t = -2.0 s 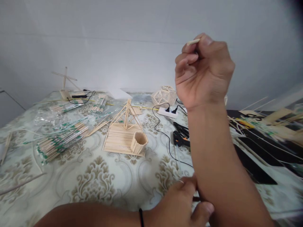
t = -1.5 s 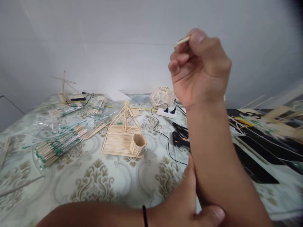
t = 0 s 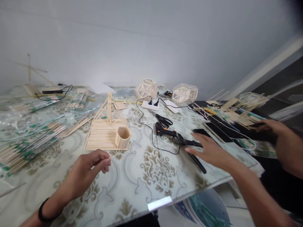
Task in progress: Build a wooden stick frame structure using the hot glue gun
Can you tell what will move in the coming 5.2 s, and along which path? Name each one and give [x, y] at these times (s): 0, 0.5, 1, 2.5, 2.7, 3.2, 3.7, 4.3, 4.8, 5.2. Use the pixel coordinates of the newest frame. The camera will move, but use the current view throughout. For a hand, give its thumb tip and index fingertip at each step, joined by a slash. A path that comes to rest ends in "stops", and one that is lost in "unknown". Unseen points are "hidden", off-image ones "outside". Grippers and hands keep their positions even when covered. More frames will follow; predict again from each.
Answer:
black cutting pliers: [190, 150] [197, 151] [191, 148] [123, 165] [124, 163] [123, 163] [196, 136] [192, 143] [195, 144] [195, 144]
black hot glue gun: [164, 131] [164, 131] [164, 131] [164, 131] [164, 131] [164, 131] [164, 131] [164, 131] [162, 130] [149, 117]
left hand: [112, 159]/[111, 165] [108, 157]/[109, 160] [108, 159]/[110, 162] [108, 169]/[105, 176] [111, 169]/[106, 177] [111, 167]/[107, 175] [107, 161]/[107, 165] [114, 167]/[112, 169] [104, 155]/[105, 161] [100, 107]/[101, 109]
right hand: [186, 149]/[185, 140] [210, 157]/[203, 150] [177, 158]/[176, 153] [132, 152]/[132, 157] [132, 153]/[133, 157] [130, 153]/[134, 160] [188, 138]/[199, 142] [183, 139]/[186, 136] [165, 135]/[163, 130] unknown

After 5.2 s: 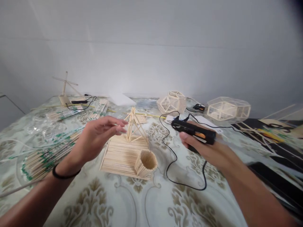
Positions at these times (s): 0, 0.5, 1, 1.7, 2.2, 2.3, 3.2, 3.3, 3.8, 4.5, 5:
black hot glue gun: [180, 141] [154, 112] [151, 114] [156, 109] [157, 105] [157, 104] [171, 100] [179, 100] [200, 109] [205, 135] [202, 136]
long paired wooden stick beam: hidden hidden hidden hidden hidden hidden [142, 109] [144, 110] [160, 113] [163, 119] [163, 121]
left hand: [123, 127]/[123, 130] [132, 113]/[133, 113] [133, 117]/[132, 119] [132, 114]/[132, 116] [133, 114]/[133, 116] [134, 114]/[134, 116] [122, 106]/[127, 108] [120, 108]/[126, 112] [158, 116]/[155, 113] [161, 118]/[160, 120] [161, 119]/[159, 122]

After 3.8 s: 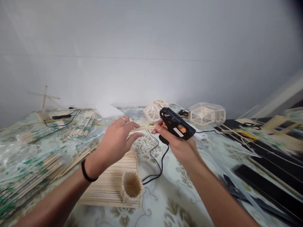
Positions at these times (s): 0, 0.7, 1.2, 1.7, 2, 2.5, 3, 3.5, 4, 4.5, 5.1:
short wooden stick piece: hidden hidden hidden hidden hidden hidden hidden hidden hidden [135, 122] [176, 135]
black hot glue gun: [176, 124] [190, 156] [188, 156] [187, 156] [189, 157] [192, 158] [192, 158] [177, 157] [170, 161] stops
long paired wooden stick beam: [141, 128] [145, 134] [145, 135] [146, 135] [145, 135] [146, 135] [146, 135] [145, 135] [144, 139] [142, 138] [145, 135]
left hand: [140, 131]/[138, 127] [143, 132]/[143, 135] [143, 134]/[142, 137] [144, 135]/[143, 137] [143, 134]/[143, 137] [144, 134]/[142, 137] [143, 134]/[142, 136] [143, 133]/[142, 136] [145, 138]/[143, 141] [145, 138]/[145, 141] [146, 135]/[145, 138]
right hand: [156, 124]/[158, 124] [170, 150]/[179, 159] [168, 151]/[179, 161] [168, 151]/[180, 162] [168, 151]/[181, 162] [171, 151]/[185, 163] [171, 150]/[185, 163] [167, 155]/[175, 160] [170, 139]/[169, 140] [136, 122]/[134, 125] [175, 136]/[181, 139]

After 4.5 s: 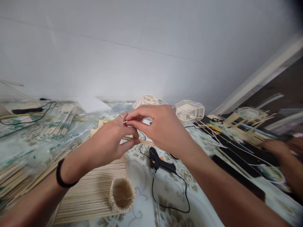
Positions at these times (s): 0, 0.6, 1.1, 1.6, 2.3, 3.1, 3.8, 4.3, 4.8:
short wooden stick piece: [125, 122] [171, 136] [162, 140] [158, 140] stops
long paired wooden stick beam: [134, 140] [137, 136] [141, 136] [139, 136] [139, 137] stops
left hand: [137, 139]/[137, 143] [138, 136]/[137, 140] [138, 136]/[137, 140] [138, 137]/[137, 140] [138, 137]/[137, 140] [138, 136]/[136, 141] [146, 138]/[146, 140] [149, 138]/[150, 141] [150, 139]/[150, 144]
right hand: [128, 121]/[124, 125] [170, 137]/[175, 140] [163, 142]/[167, 143] [158, 143]/[161, 144] [158, 141]/[162, 144] [157, 141]/[161, 143] [159, 141]/[161, 140] [158, 143]/[162, 142] [158, 144]/[163, 143]

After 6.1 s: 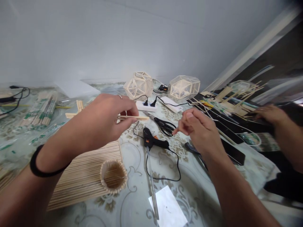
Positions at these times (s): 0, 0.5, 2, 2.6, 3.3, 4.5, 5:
black hot glue gun: [153, 140] [153, 139] [161, 142] [164, 143] [171, 144] [153, 142] [152, 147]
right hand: [181, 112]/[181, 125] [161, 144]/[154, 137] [148, 136]/[159, 143] [149, 136]/[161, 145] [153, 136]/[164, 146] [157, 145]/[155, 143] [151, 133]/[150, 122]

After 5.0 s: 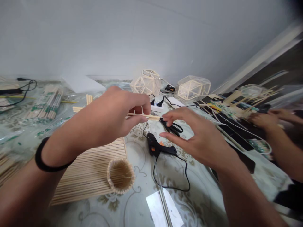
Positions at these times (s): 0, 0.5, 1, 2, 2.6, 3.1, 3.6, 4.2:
short wooden stick piece: [155, 117] [155, 118] [155, 119] [154, 120] [155, 118] [156, 115] [156, 107] [160, 111]
long paired wooden stick beam: [134, 115] [133, 114] [133, 115] [131, 115] [126, 115] [115, 113] [120, 108] [138, 108]
left hand: [145, 117]/[145, 120] [146, 117]/[144, 122] [151, 114]/[144, 121] [149, 116]/[143, 124] [135, 95]/[133, 94] [74, 115]/[77, 113] [136, 108]/[136, 99] [156, 111]/[155, 117]
right hand: [161, 133]/[161, 121] [160, 117]/[158, 120] [157, 118]/[160, 120] [158, 119]/[158, 122] [159, 117]/[159, 120] [160, 113]/[160, 115] [160, 106]/[161, 106] [162, 108]/[160, 112]

